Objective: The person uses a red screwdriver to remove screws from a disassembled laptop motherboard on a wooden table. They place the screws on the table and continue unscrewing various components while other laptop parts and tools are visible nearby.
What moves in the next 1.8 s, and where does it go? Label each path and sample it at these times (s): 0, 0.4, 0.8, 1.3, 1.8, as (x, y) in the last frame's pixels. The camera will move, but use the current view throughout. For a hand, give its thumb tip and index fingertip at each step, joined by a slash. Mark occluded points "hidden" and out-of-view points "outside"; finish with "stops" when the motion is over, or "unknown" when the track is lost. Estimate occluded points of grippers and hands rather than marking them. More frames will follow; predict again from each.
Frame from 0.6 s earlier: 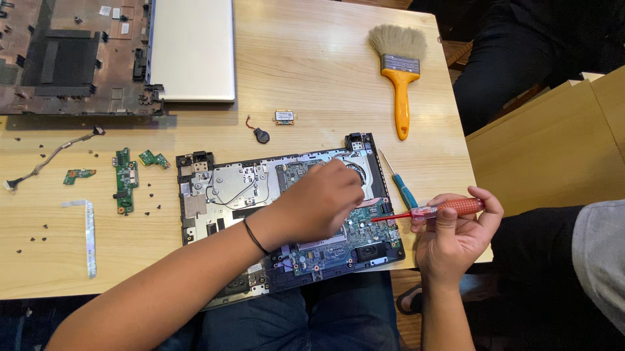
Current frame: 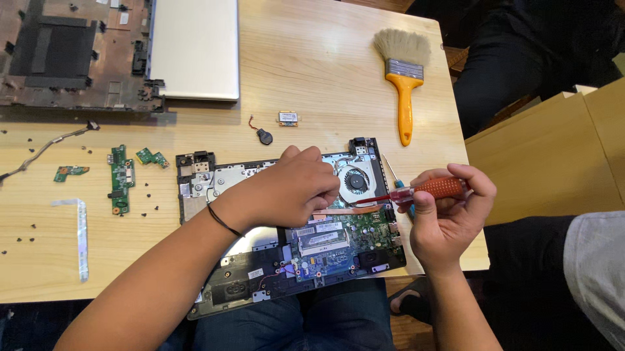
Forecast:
red screwdriver: (410, 194) (401, 189) (408, 184) (402, 185) (373, 200)
left hand: (328, 208)/(319, 206) (329, 215)/(317, 209) (323, 203)/(325, 204) (331, 205)/(328, 203) (339, 202)/(340, 198)
right hand: (418, 191)/(455, 170) (407, 187)/(438, 159) (419, 175)/(447, 150) (405, 180)/(436, 153) (379, 194)/(399, 197)

